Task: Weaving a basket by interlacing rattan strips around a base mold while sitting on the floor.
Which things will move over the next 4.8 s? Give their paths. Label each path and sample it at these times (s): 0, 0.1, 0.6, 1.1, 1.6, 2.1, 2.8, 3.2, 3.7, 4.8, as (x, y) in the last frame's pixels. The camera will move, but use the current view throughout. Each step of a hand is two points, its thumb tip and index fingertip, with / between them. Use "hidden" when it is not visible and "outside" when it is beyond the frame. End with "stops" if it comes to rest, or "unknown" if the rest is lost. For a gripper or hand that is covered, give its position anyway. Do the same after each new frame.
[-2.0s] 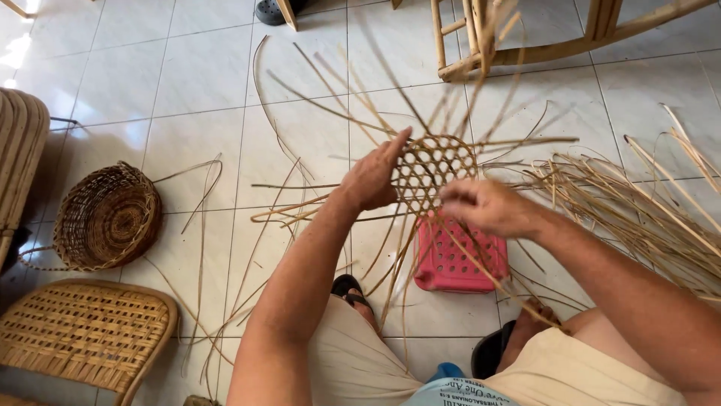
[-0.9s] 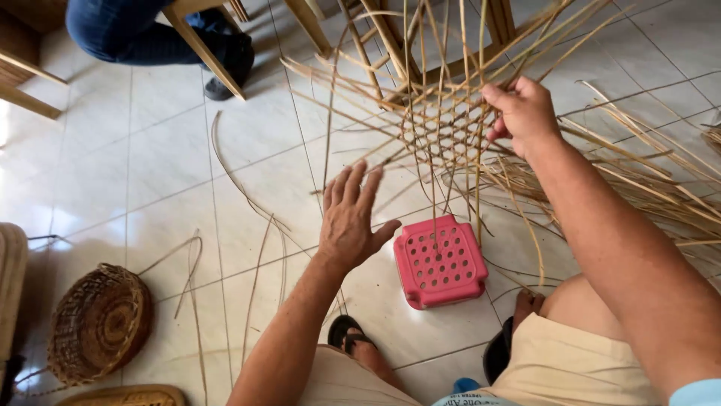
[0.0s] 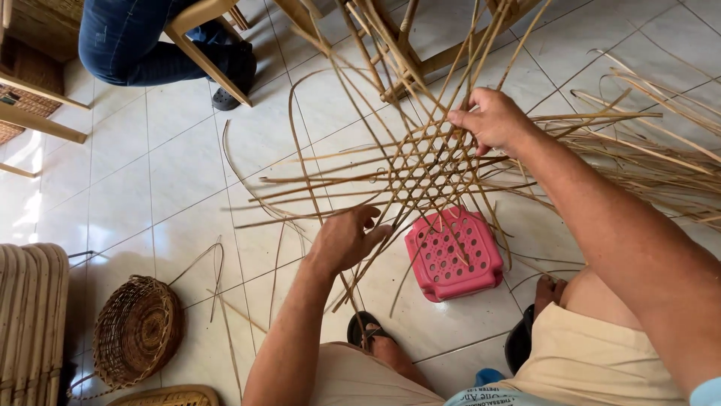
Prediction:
hexagonal woven rattan basket base: (433, 167) (425, 176) (419, 202) (428, 135) (436, 99) (454, 161) (443, 266) stops
left hand: (386, 232)/(377, 218) (377, 207)/(371, 198) (389, 195)/(381, 195) (326, 186)/(291, 156) (282, 192)/(245, 173) (320, 219)/(309, 212) (306, 217)/(303, 189) (305, 219)/(303, 201) (380, 185)/(377, 161) (419, 261)/(416, 228)
right hand: (453, 115)/(460, 113) (440, 128)/(447, 125) (424, 160)/(428, 155) (470, 94)/(476, 99) (494, 68)/(497, 83) (440, 112)/(444, 104) (430, 236)/(431, 218) (431, 239)/(430, 217) (437, 242)/(433, 217) (436, 245)/(437, 212)

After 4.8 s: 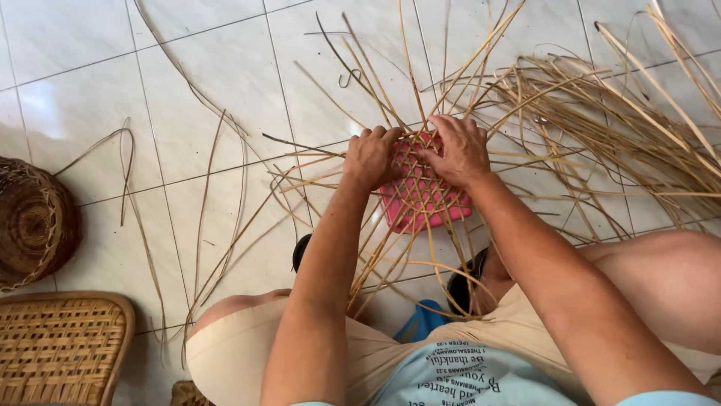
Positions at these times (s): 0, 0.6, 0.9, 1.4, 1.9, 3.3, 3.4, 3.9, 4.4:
left hand: (400, 172)/(400, 133) (402, 179)/(404, 137) (403, 186)/(406, 138) (404, 188)/(410, 143) (404, 184)/(409, 144) (403, 185)/(414, 144) (403, 184)/(413, 144) (403, 187)/(415, 142) (403, 175)/(412, 148)
right hand: (424, 156)/(430, 117) (426, 156)/(421, 134) (425, 159)/(423, 143) (424, 161)/(424, 144) (426, 155)/(427, 147) (430, 157)/(436, 155) (438, 155)/(436, 153) (431, 153)/(434, 152) (431, 151)/(437, 126)

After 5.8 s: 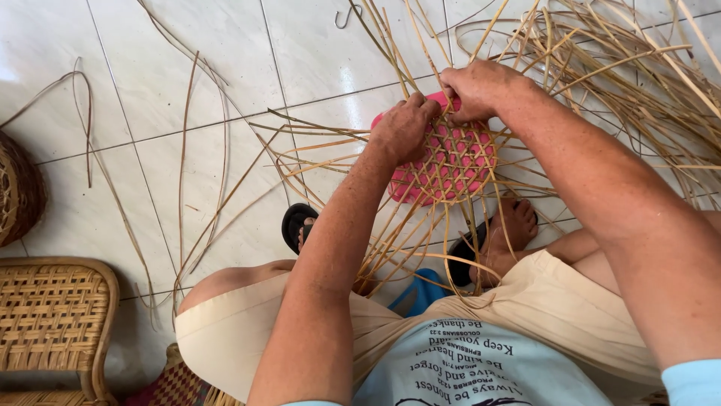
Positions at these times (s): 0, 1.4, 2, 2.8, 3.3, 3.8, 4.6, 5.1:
left hand: (420, 144)/(437, 109) (422, 125)/(421, 115) (418, 121)/(417, 118) (409, 140)/(395, 130) (423, 106)/(414, 97) (426, 92)/(425, 75) (434, 95)/(411, 80) (445, 103)/(409, 92)
right hand: (455, 128)/(457, 98) (451, 128)/(446, 113) (451, 126)/(440, 112) (447, 128)/(437, 115) (447, 131)/(436, 121) (449, 131)/(436, 118) (448, 131)/(434, 117) (447, 133)/(436, 123)

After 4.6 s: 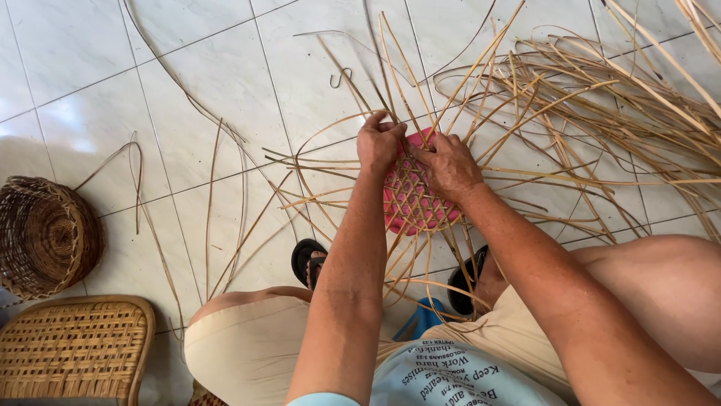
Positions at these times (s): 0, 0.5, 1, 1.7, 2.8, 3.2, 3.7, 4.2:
left hand: (405, 130)/(387, 118) (413, 138)/(384, 130) (423, 135)/(383, 126) (414, 125)/(412, 140) (408, 153)/(403, 151) (403, 161)/(402, 158) (404, 165)/(404, 153) (409, 134)/(409, 131)
right hand: (423, 162)/(408, 150) (424, 163)/(413, 156) (426, 165)/(415, 157) (427, 159)/(413, 152) (426, 161)/(416, 153) (423, 159)/(422, 155) (413, 148)/(420, 149) (411, 150)/(421, 148)

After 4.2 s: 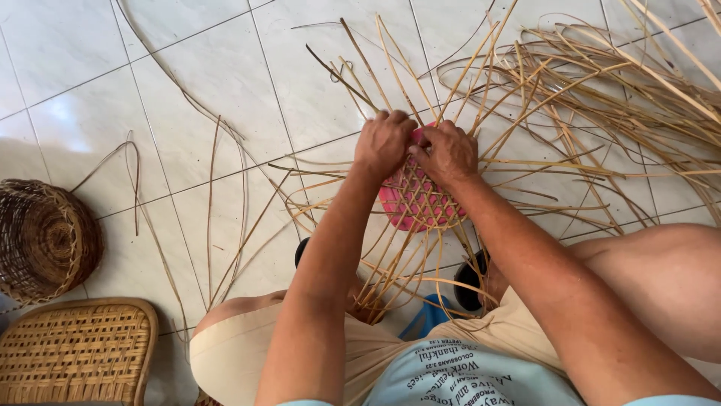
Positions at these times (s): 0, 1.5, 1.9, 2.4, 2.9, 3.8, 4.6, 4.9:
hexagonal woven rattan basket base: (422, 188) (423, 189) (425, 191) (423, 192) (435, 189) (427, 188) (415, 203) (411, 203)
left hand: (411, 133)/(411, 131) (405, 149)/(404, 145) (409, 156)/(415, 148) (403, 151)/(407, 146) (448, 253)/(427, 184) (375, 239)/(399, 178) (395, 190)/(396, 166) (395, 188)/(406, 169)
right hand: (414, 150)/(423, 148) (421, 156)/(426, 149) (417, 154)/(425, 147) (419, 154)/(428, 149) (433, 156)/(432, 148) (450, 169)/(446, 160) (422, 181)/(408, 160) (421, 181)/(411, 159)

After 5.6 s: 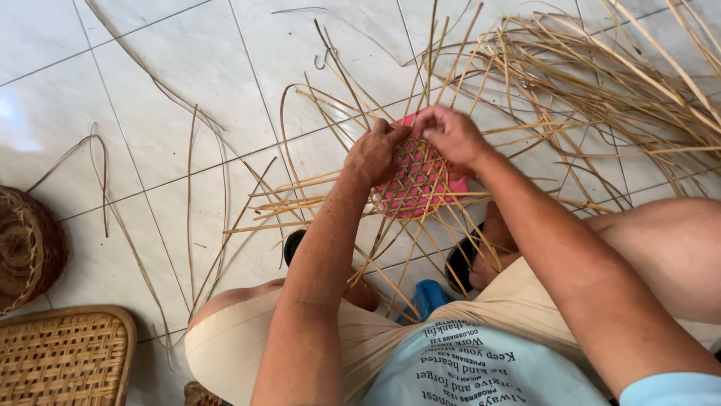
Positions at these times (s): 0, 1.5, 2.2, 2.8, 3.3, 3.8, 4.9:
left hand: (394, 157)/(407, 133) (392, 163)/(400, 130) (393, 165)/(400, 123) (393, 168)/(389, 112) (392, 169)/(391, 119) (391, 168)/(395, 127) (380, 129)/(376, 127)
right hand: (428, 137)/(417, 127) (426, 144)/(416, 130) (442, 104)/(438, 91) (417, 140)/(412, 134) (416, 145)/(404, 132) (414, 146)/(408, 133) (418, 146)/(413, 140)

